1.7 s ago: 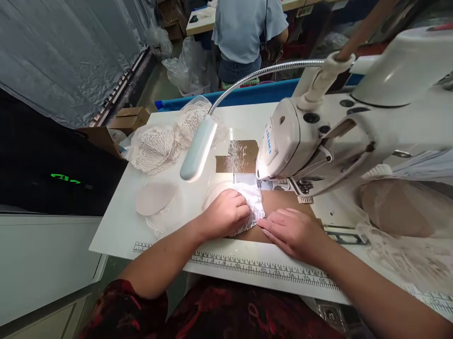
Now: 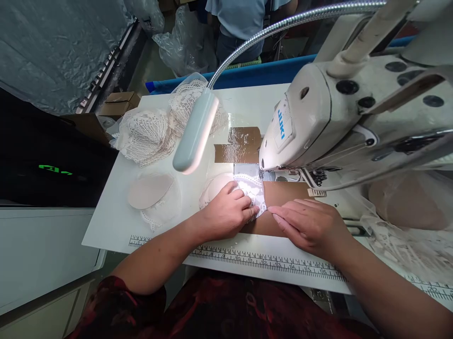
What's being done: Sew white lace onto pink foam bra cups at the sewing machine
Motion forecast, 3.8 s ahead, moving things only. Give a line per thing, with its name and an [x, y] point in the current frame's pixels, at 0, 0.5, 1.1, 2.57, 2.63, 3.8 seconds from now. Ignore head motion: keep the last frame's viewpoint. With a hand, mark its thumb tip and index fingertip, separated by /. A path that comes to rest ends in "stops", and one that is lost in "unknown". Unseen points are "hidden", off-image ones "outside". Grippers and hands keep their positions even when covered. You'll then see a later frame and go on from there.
pink foam bra cup with white lace: [233, 197] [232, 195] [232, 195] [230, 170] [231, 169] [239, 200]
left hand: [250, 213]/[259, 209] [254, 215]/[261, 207] [252, 204]/[263, 192] [248, 187]/[260, 182] [248, 185]/[259, 180] [257, 197]/[259, 188]
right hand: [277, 216]/[270, 213] [277, 214]/[265, 211] [278, 213]/[268, 213] [276, 193]/[261, 183] [275, 193]/[261, 182] [278, 192]/[264, 188]

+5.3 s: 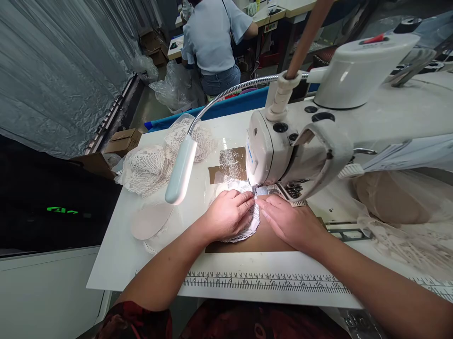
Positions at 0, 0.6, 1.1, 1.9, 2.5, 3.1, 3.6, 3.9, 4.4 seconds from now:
pink foam bra cup with white lace: [234, 211] [234, 201] [232, 194] [230, 193] [231, 195] [231, 194] [231, 192] [229, 190] [228, 189]
left hand: [252, 215]/[257, 200] [249, 211]/[257, 201] [247, 204]/[251, 193] [246, 214]/[255, 206] [252, 215]/[256, 201] [252, 213]/[247, 210] [255, 215]/[257, 211] [253, 213]/[255, 208] [253, 219]/[256, 210]

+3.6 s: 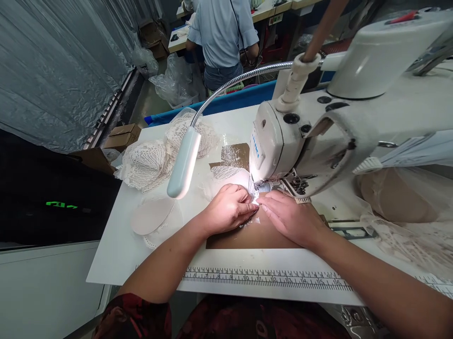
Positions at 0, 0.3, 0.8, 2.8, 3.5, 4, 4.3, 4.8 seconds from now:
pink foam bra cup with white lace: [232, 188] [230, 187] [229, 186] [214, 168] stops
pink foam bra cup with white lace: [152, 218] [152, 218] [152, 218] [180, 249] [266, 236] [255, 233] [250, 227] [244, 219]
left hand: [257, 212]/[259, 208] [255, 209]/[257, 205] [255, 216]/[258, 207] [165, 237]/[160, 238] [257, 217]/[259, 212] [258, 215]/[259, 198] [256, 210]/[257, 193] [256, 215]/[259, 201]
right hand: [269, 206]/[258, 203] [274, 205]/[259, 200] [272, 204]/[259, 197] [265, 208]/[256, 201] [270, 221]/[272, 227] [268, 207]/[262, 204] [268, 201]/[260, 196] [275, 198]/[265, 201]

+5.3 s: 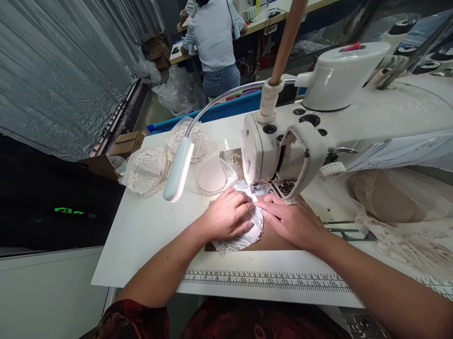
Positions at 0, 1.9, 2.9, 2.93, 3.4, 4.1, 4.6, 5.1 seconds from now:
pink foam bra cup with white lace: [238, 223] [231, 206] [231, 203] [231, 203] [232, 203] [230, 200] stops
left hand: [254, 224]/[256, 207] [245, 209]/[256, 200] [238, 205]/[237, 194] [238, 205]/[237, 196] [236, 205]/[233, 200] [247, 210]/[253, 201] [244, 210]/[254, 200] [245, 205]/[253, 194]
right hand: [266, 208]/[256, 206] [264, 203]/[252, 198] [259, 215]/[252, 210] [258, 215]/[252, 210] [257, 216]/[253, 206] [259, 214]/[255, 207] [264, 205]/[253, 199] [265, 205]/[253, 201]

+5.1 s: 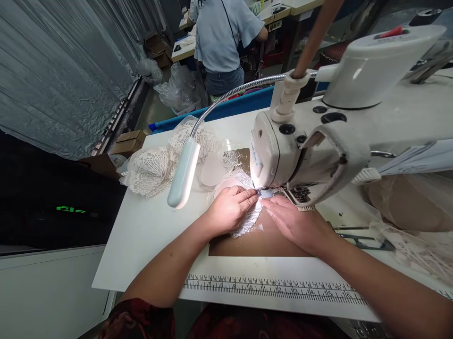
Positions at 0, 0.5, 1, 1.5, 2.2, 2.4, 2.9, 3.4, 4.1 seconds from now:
pink foam bra cup with white lace: [236, 202] [234, 200] [234, 199] [235, 199] [235, 196] [236, 194] stops
left hand: [251, 208]/[260, 197] [251, 209]/[257, 196] [254, 220]/[260, 205] [254, 215]/[261, 202] [257, 217]/[258, 199] [255, 217]/[249, 212] [250, 208]/[245, 215] [253, 221]/[257, 217] [253, 223]/[258, 218]
right hand: [272, 209]/[259, 204] [273, 209]/[259, 202] [269, 214]/[259, 209] [273, 208]/[261, 201] [275, 227]/[262, 225] [272, 228]/[261, 226] [266, 226]/[254, 215] [264, 232]/[261, 230] [275, 224]/[261, 218]

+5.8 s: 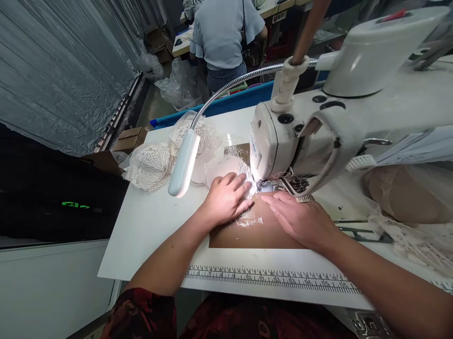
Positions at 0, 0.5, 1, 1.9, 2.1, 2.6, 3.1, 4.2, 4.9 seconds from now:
pink foam bra cup with white lace: [229, 181] [235, 205] [235, 206] [236, 205] [235, 205] [234, 201] [232, 195] [227, 182] [210, 188]
left hand: [254, 202]/[252, 184] [259, 215]/[256, 205] [261, 217]/[263, 201] [261, 219]/[262, 204] [261, 222]/[261, 204] [260, 215]/[261, 197] [251, 202]/[258, 190] [241, 193]/[251, 184] [230, 196]/[235, 196]
right hand: [278, 205]/[262, 198] [279, 217]/[269, 214] [275, 224]/[273, 225] [282, 217]/[273, 218] [275, 224]/[277, 229] [274, 222]/[267, 218] [272, 215]/[264, 209] [268, 208]/[258, 199] unknown

